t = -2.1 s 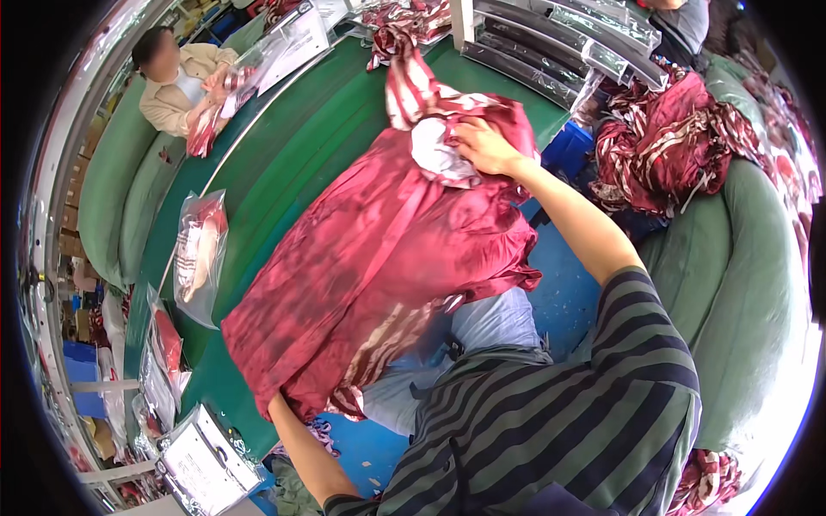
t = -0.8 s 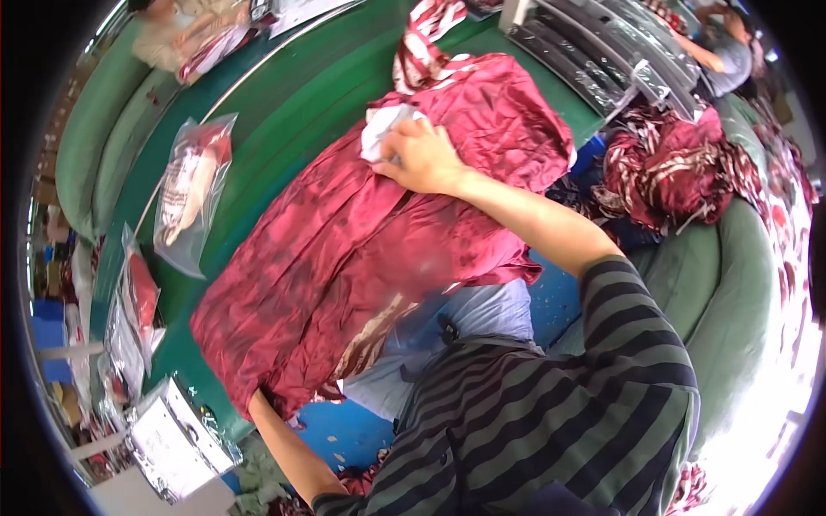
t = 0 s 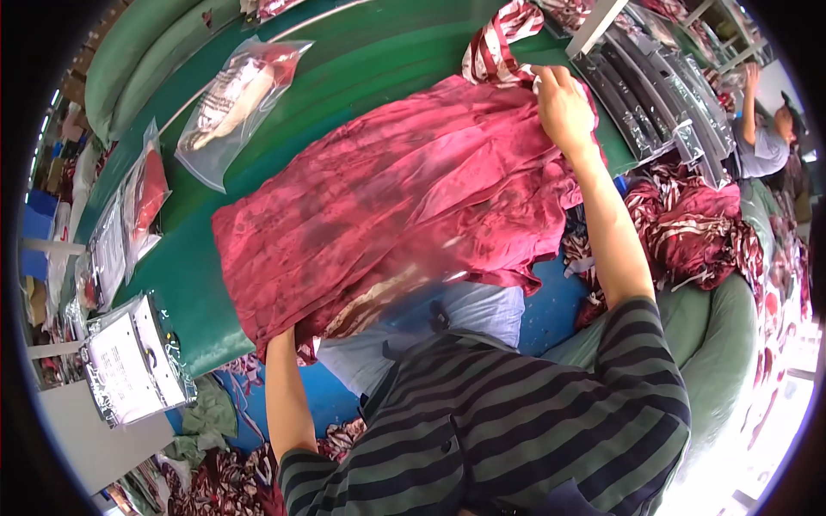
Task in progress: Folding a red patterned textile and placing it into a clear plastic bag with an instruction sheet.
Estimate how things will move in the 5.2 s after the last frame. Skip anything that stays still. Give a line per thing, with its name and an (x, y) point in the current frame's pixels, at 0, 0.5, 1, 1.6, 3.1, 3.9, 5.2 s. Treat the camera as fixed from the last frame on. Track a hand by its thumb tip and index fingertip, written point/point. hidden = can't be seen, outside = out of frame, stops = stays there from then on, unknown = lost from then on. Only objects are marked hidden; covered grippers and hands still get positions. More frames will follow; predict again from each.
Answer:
red and white striped garment: (407, 206) (396, 212) (401, 206) (404, 196) (382, 228) (376, 229) (369, 249)
left hand: (288, 287)/(270, 273) (250, 220)/(233, 206) (219, 232)/(216, 229) (253, 230)/(249, 213) (260, 219)/(252, 171) (213, 248)/(214, 235) (216, 277)/(219, 279)
right hand: (533, 85)/(533, 70) (515, 95)/(516, 90) (506, 96)/(508, 97) (542, 72)/(554, 75) (467, 158)/(441, 116) (518, 129)/(517, 125) (503, 119)/(506, 100)

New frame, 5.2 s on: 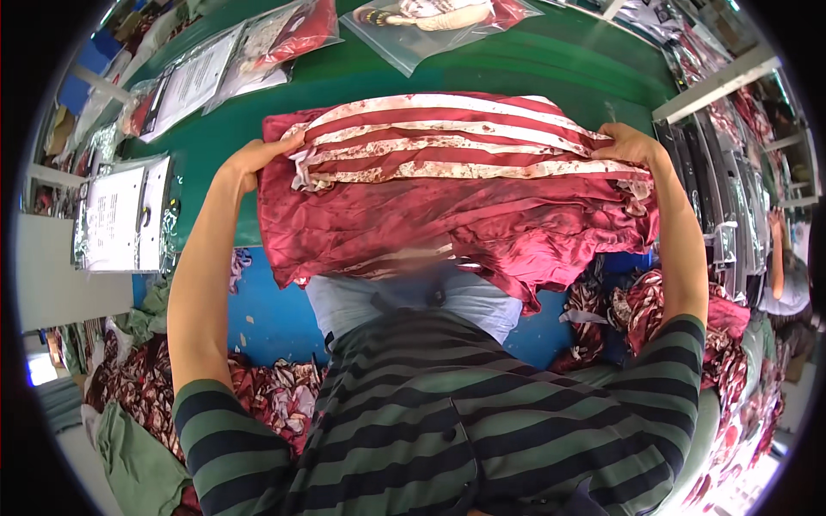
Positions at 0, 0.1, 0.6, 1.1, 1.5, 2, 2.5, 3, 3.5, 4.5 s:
red and white striped garment: (452, 193) (455, 193) (444, 163) (441, 144) (444, 153) (423, 185) (406, 164) (424, 164) (416, 160) (378, 165)
left hand: (304, 141)/(298, 150) (304, 149)/(304, 150) (281, 95)/(286, 84) (286, 64)/(290, 58) (253, 121)/(260, 111) (251, 155)/(258, 130) (239, 105)/(236, 94) (285, 108)/(290, 75) (307, 145)/(310, 142) (282, 257)/(301, 243)
right hand: (598, 155)/(605, 144) (597, 158)/(602, 147) (599, 122)/(598, 116) (595, 89)/(579, 78) (616, 122)/(616, 118) (610, 153)/(603, 116) (609, 117)/(609, 98) (609, 117)/(614, 79) (576, 106)/(574, 91) (445, 144)/(432, 125)

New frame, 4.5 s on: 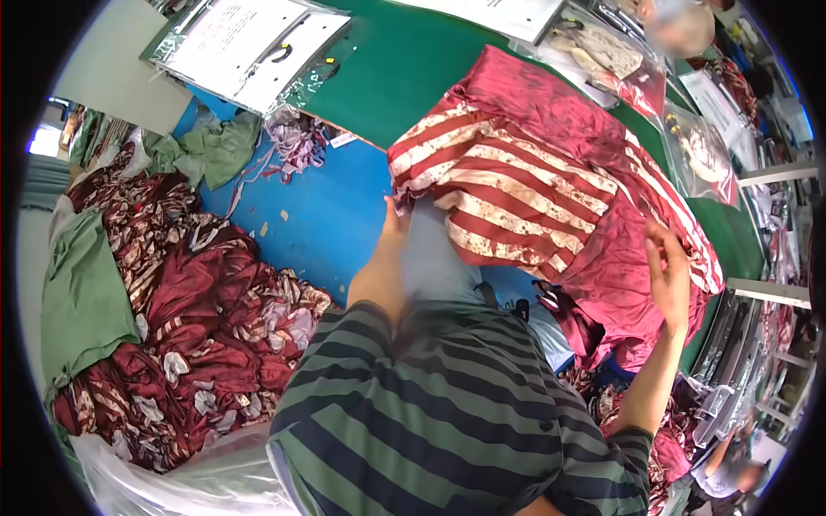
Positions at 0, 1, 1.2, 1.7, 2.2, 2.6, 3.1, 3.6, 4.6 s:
red and white striped garment: (568, 200) (629, 233) (611, 230) (601, 241) (574, 231) (594, 240) (582, 228) (576, 220) (581, 246)
left hand: (388, 193)/(413, 192) (571, 230)/(583, 226) (521, 218)/(523, 210) (460, 183)/(467, 157) (360, 102)/(365, 83) (348, 110)/(371, 108) (370, 131)/(392, 126) (381, 157)/(401, 149) (438, 253)/(442, 252)
right hand: (654, 245)/(652, 225) (741, 224)/(739, 174) (719, 249)/(705, 216) (638, 338)/(660, 321) (582, 345)/(599, 341) (676, 378)/(682, 378) (669, 325)/(677, 319) (686, 296)/(693, 293) (651, 365)/(655, 368)

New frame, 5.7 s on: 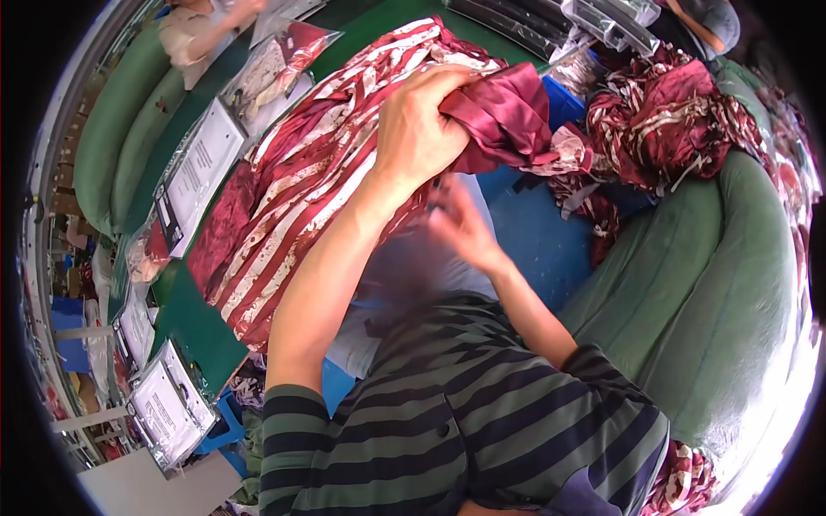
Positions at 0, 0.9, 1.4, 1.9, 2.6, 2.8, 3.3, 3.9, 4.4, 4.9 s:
red and white striped garment: (348, 161) (336, 191) (339, 195) (337, 202) (328, 201) (321, 206) (303, 174) (330, 181) (321, 179) (318, 180)
left hand: (458, 111)/(477, 66) (252, 258)/(251, 245) (263, 290)/(234, 283) (245, 300)/(240, 287) (279, 342)/(279, 322) (267, 339)/(266, 320) (182, 273)/(193, 270) (197, 280)/(196, 279) (182, 283)/(185, 285) (197, 281)/(202, 285)
right hand: (443, 213)/(447, 185) (402, 81)/(431, 77) (395, 115)/(418, 105) (389, 109)/(407, 100) (445, 172)/(412, 163) (440, 162)/(410, 155) (323, 79)/(337, 75) (339, 98)/(356, 94) (390, 83)/(406, 78) (306, 114)/(301, 98)

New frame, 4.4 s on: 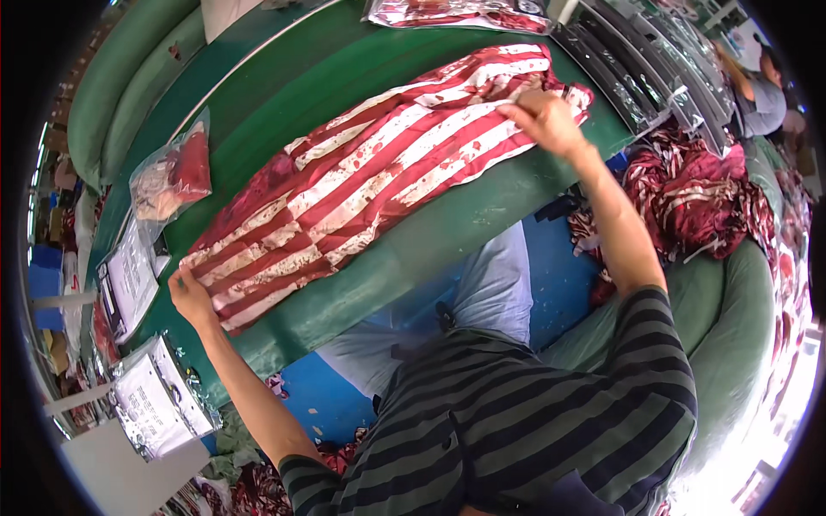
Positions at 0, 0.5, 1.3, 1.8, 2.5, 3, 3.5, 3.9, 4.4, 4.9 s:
red and white striped garment: (381, 181) (358, 177) (320, 206) (336, 227) (432, 141) (435, 137) (431, 145) (364, 113) (318, 225) (322, 225)
left hand: (186, 268)/(188, 269) (204, 266)/(208, 270) (213, 284)/(225, 286) (164, 342)/(170, 318) (480, 60)/(481, 66) (492, 62)/(481, 74) (426, 56)/(416, 65) (303, 21)/(310, 11) (303, 329)/(289, 313) (439, 305)/(444, 276)
right hand: (506, 109)/(520, 109) (417, 115)/(415, 94) (319, 182)/(298, 159) (303, 238)/(300, 235) (296, 223)/(285, 195) (325, 236)/(311, 216) (516, 121)/(497, 128) (433, 59)/(422, 53) (334, 122)/(293, 111) (425, 151)/(403, 150)

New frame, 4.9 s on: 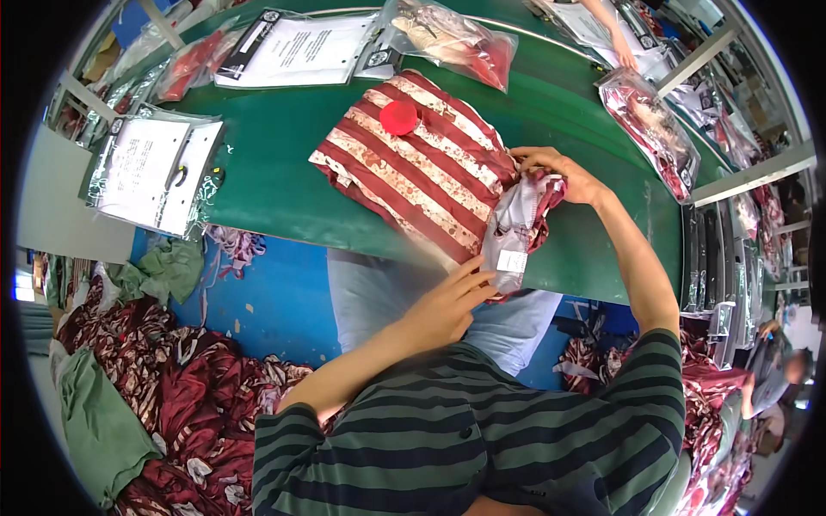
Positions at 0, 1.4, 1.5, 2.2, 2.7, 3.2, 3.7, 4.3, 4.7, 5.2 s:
red and white striped garment: (432, 168) (356, 134) (356, 134) (356, 134) (356, 134) (356, 134) (356, 134) (373, 151) (385, 180) (422, 151)
clear zip bag with mask and red hat: (452, 43) (468, 36) (497, 35) (451, 171) (457, 207) (440, 191) (450, 195) (460, 194) (479, 214) (517, 216)
plastic packaging bag with instruction sheet: (307, 52) (307, 52) (307, 52) (307, 52) (307, 52) (307, 52) (307, 52) (307, 52) (307, 52) (406, 41)
left hand: (464, 301)/(491, 281) (328, 184)/(333, 172) (320, 181)/(321, 165) (360, 149)/(366, 145) (339, 169)/(356, 175) (339, 184)/(353, 193) (301, 193)/(303, 181) (347, 169)/(367, 160) (362, 142)/(360, 147) (383, 81)/(389, 72)
right hand: (541, 190)/(529, 174) (509, 58)/(514, 45) (520, 33)/(526, 28) (526, 138)/(527, 127) (384, 121)/(421, 107) (379, 131)/(411, 114) (386, 136)/(418, 111) (383, 127)/(431, 100) (377, 170)/(396, 135) (432, 159)/(436, 134)

